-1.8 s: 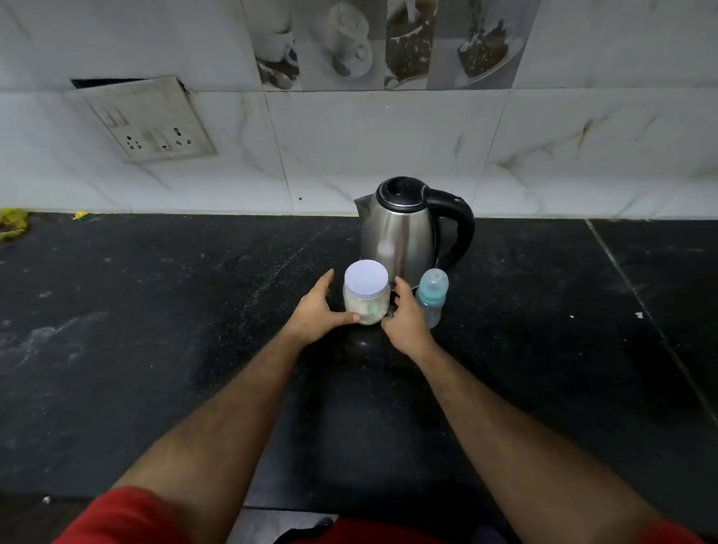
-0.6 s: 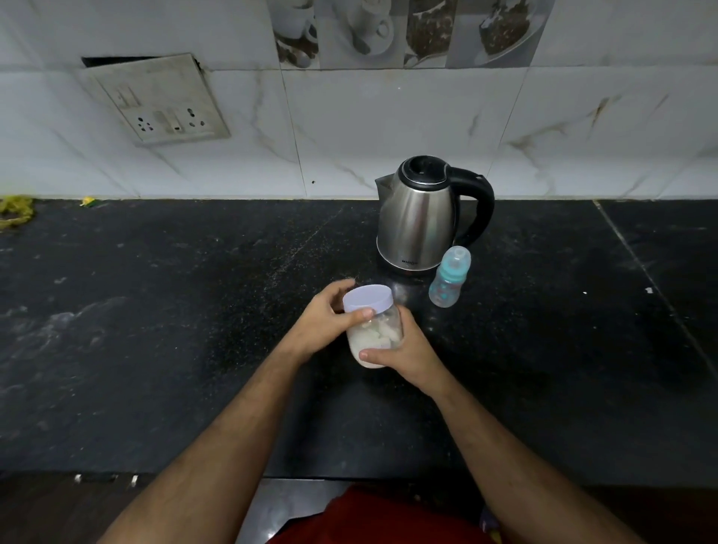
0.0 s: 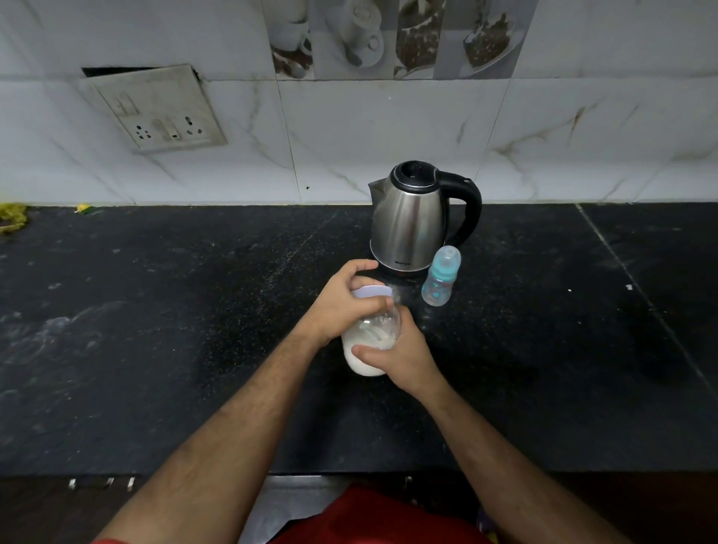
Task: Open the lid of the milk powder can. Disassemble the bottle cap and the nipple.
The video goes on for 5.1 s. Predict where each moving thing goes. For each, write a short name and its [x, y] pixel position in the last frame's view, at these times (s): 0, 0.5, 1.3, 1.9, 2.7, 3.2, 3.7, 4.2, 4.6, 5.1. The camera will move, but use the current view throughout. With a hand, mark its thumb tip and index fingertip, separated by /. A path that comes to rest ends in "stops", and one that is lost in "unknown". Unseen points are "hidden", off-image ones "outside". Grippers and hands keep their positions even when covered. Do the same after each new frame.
clear jar of milk powder: [371, 339] [376, 336] [367, 339] [365, 331] [372, 332] [372, 314] [370, 314] [370, 312] [332, 300] [319, 297]
lavender jar lid: [371, 294] [371, 296] [361, 300] [360, 293] [367, 295] [306, 288] [286, 296] [281, 300] stops
small mint measuring scoop: hidden hidden hidden hidden hidden [369, 312] [368, 310] [366, 310] [329, 297] [316, 293]
left hand: [388, 306]/[377, 268] [393, 300]/[367, 281] [381, 321]/[354, 268] [373, 313]/[347, 261] [384, 317]/[373, 276] [299, 272]/[305, 281] [286, 300]/[269, 296] [308, 298]/[309, 294] [309, 311]/[313, 294] [297, 309]/[300, 296]
right hand: [353, 350]/[377, 308] [345, 349]/[384, 307] [351, 356]/[376, 308] [351, 349]/[373, 303] [356, 348]/[376, 300] [360, 342]/[380, 294] [355, 341]/[381, 296] [357, 342]/[379, 298] [325, 331]/[339, 289] [308, 326]/[332, 280]

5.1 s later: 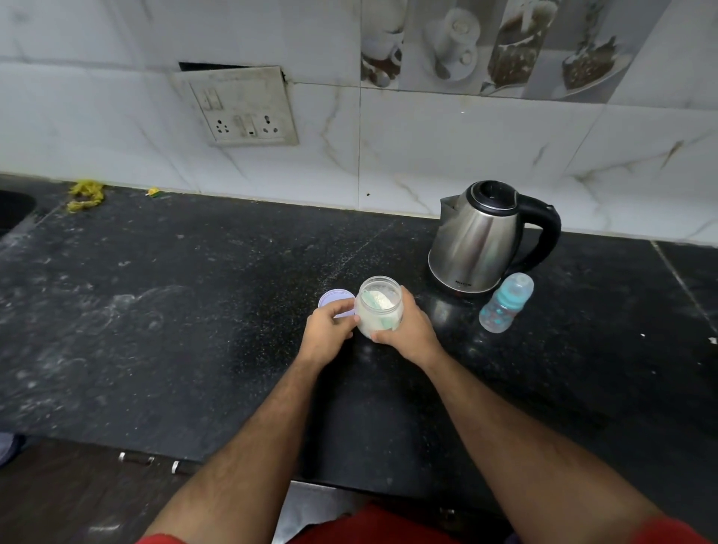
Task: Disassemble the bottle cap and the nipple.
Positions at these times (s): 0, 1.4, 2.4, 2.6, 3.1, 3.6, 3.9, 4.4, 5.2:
clear baby bottle: [499, 315] [501, 319] [491, 377] [484, 379] [492, 389] [526, 397] [557, 383] [573, 369] [529, 367]
clear dome bottle cap: [517, 287] [514, 288] [495, 324] [493, 327] [499, 335] [500, 316] [505, 318] [510, 325] [514, 326]
nipple with turquoise ring: [512, 298] [510, 301] [496, 342] [491, 346] [498, 354] [531, 360] [569, 349] [584, 335] [530, 320]
left hand: [356, 318]/[359, 305] [502, 316]/[495, 291] [496, 334]/[495, 318] [492, 331]/[493, 319] [501, 341]/[498, 326] [502, 316]/[495, 309] [513, 328]/[497, 306] [516, 339]/[503, 307] [550, 329]/[526, 304]
right hand: [367, 338]/[392, 293] [502, 325]/[508, 301] [483, 371]/[481, 347] [476, 374]/[479, 348] [480, 383]/[490, 360] [514, 391]/[530, 370] [546, 376]/[567, 358] [562, 363]/[582, 344] [521, 360]/[522, 340]

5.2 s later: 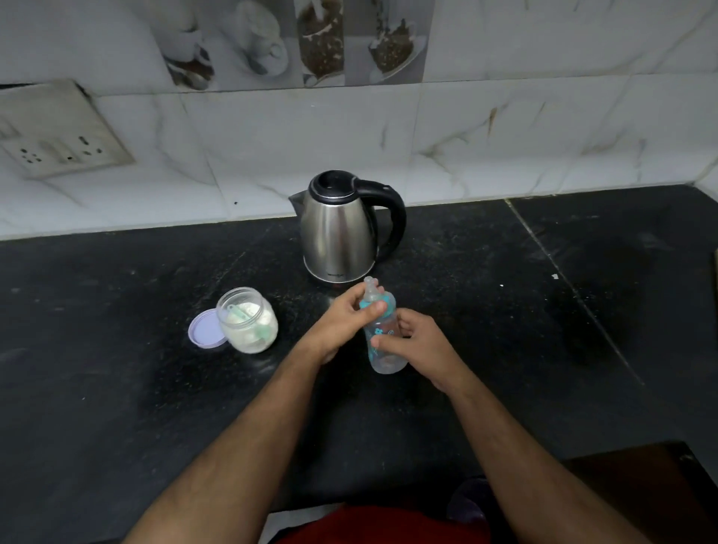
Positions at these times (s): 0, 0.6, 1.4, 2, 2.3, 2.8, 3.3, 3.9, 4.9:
clear baby bottle: [385, 344] [349, 345] [349, 341] [332, 351] [323, 356] [330, 356] [349, 356] [400, 335] [395, 327]
nipple with turquoise ring: [377, 299] [340, 296] [346, 298] [333, 298] [327, 299] [335, 303] [341, 298] [350, 300] [346, 309]
left hand: [392, 305]/[381, 284] [370, 306]/[372, 306] [344, 300]/[353, 295] [331, 289]/[354, 295] [353, 301]/[350, 289] [331, 314]/[339, 294] [355, 311]/[352, 297] [364, 314]/[350, 291] [343, 329]/[338, 310]
right hand: [373, 340]/[373, 321] [335, 350]/[340, 336] [332, 344]/[350, 331] [332, 333]/[326, 338] [325, 344]/[323, 337] [324, 347]/[328, 334] [341, 358]/[350, 340] [391, 349]/[405, 333] [386, 344]/[398, 323]

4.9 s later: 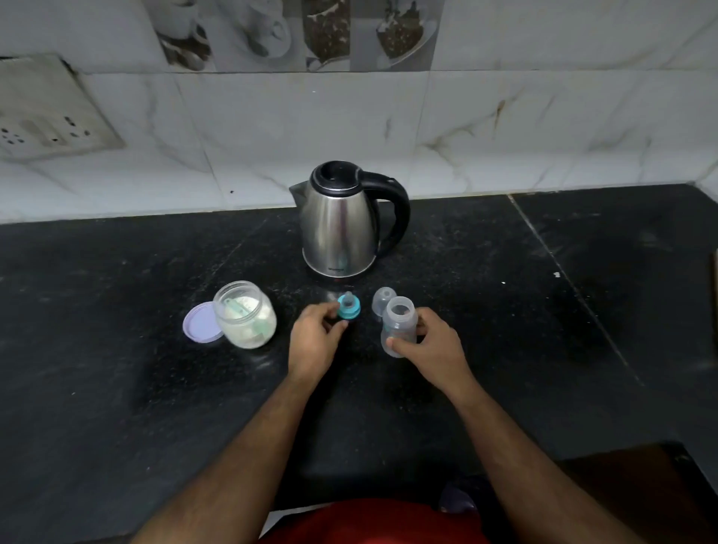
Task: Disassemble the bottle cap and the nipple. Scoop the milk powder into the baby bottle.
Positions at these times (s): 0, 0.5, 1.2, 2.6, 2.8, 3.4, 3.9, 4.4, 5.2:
clear jar of milk powder: [246, 315] [246, 315] [246, 315] [240, 328] stops
clear baby bottle: [399, 326] [313, 337] [303, 338] [301, 344] stops
small mint measuring scoop: [239, 310] [239, 310] [239, 310] hidden hidden hidden [246, 325] [242, 319] [254, 317]
left hand: [344, 325]/[339, 305] [296, 363]/[300, 339] [288, 365]/[285, 336] [246, 358]/[240, 305] [245, 360]/[246, 301] [244, 361]/[244, 303] [249, 359]/[243, 301] [249, 357]/[241, 309] [253, 355]/[238, 309]
right hand: [389, 342]/[401, 320] [306, 360]/[313, 335] [303, 359]/[311, 328] [241, 317]/[235, 314] [238, 317]/[245, 315] [253, 310]/[252, 309] [250, 314]/[246, 311] [254, 318]/[248, 317] [278, 313]/[268, 317]

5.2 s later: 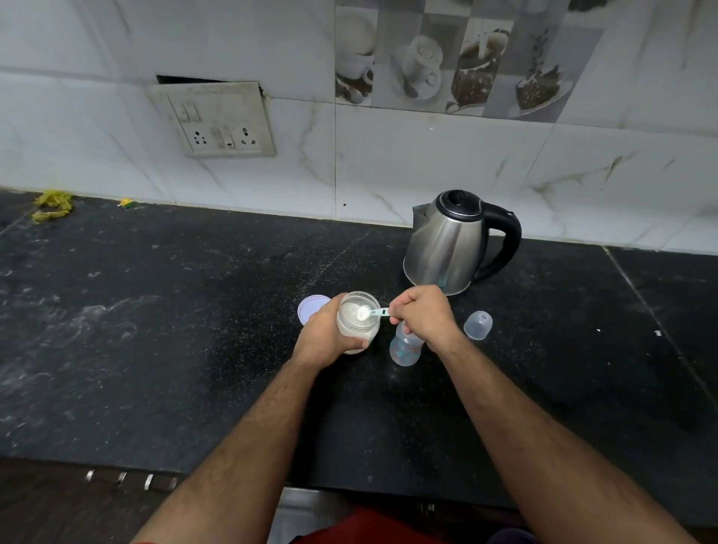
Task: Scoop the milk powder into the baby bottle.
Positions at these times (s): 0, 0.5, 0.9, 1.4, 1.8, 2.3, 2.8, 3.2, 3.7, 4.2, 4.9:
clear jar of milk powder: [358, 321] [357, 321] [356, 322] [356, 322] [356, 322] [356, 322] [356, 322] [354, 325] [356, 322] [341, 314] [341, 313]
small mint measuring scoop: [374, 313] [408, 299] [435, 314] [427, 326] [423, 329] [425, 325] [389, 295] [376, 302] [362, 311] [347, 304] [348, 303]
left hand: [367, 346]/[360, 303] [375, 346]/[351, 304] [373, 372]/[364, 354] [416, 348]/[398, 318] [419, 348]/[407, 327] [416, 348]/[403, 326] [354, 351]/[347, 342] [356, 340]/[333, 313] [357, 339]/[334, 312] [342, 328]/[323, 302] [413, 367]/[384, 329]
right hand: [397, 313]/[390, 315] [431, 306]/[428, 305] [458, 321]/[454, 320] [450, 325]/[445, 325] [440, 335]/[436, 334] [443, 330]/[440, 328] [412, 293]/[406, 294] [364, 306]/[359, 303] [384, 285]/[377, 295] [371, 303]/[359, 306] [463, 315]/[451, 308]

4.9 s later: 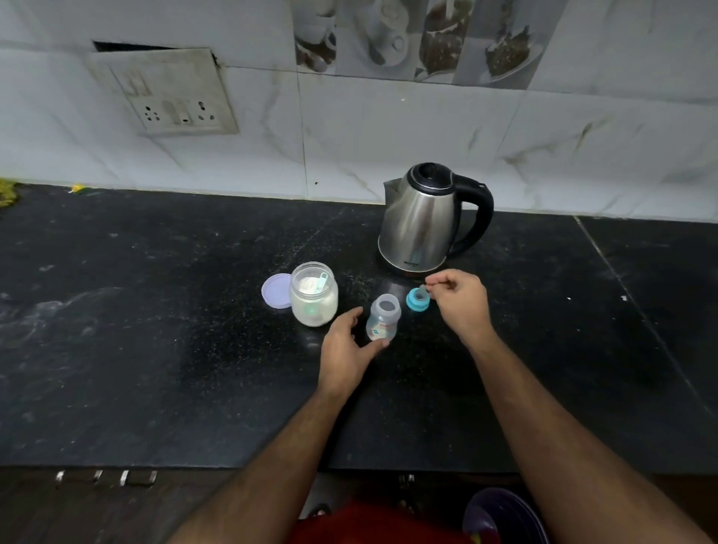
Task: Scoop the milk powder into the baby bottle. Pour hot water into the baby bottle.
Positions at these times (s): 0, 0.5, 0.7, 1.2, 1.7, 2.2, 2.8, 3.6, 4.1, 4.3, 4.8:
clear baby bottle: [384, 319] [390, 308] [391, 297] [393, 290] [395, 288] [390, 295] [383, 330] [383, 329] [382, 330] stops
steel electric kettle with black handle: [422, 220] [422, 220] [422, 220] [423, 220] [422, 218] [449, 184] [473, 292] [478, 339] stops
left hand: [388, 345]/[359, 309] [404, 323]/[384, 297] [403, 312]/[383, 288] [404, 303]/[384, 281] [404, 304]/[387, 279] [401, 309]/[382, 285] [395, 345]/[378, 310] [392, 345]/[379, 312] [389, 346]/[377, 314] [388, 347]/[376, 316] [386, 349]/[372, 318]
right hand: [436, 291]/[424, 284] [478, 254]/[484, 241] [480, 232]/[499, 214] [466, 217]/[468, 210] [463, 209]/[468, 203] [502, 175]/[505, 174] [540, 277]/[552, 276] [538, 317]/[543, 313] [527, 310]/[536, 311] stops

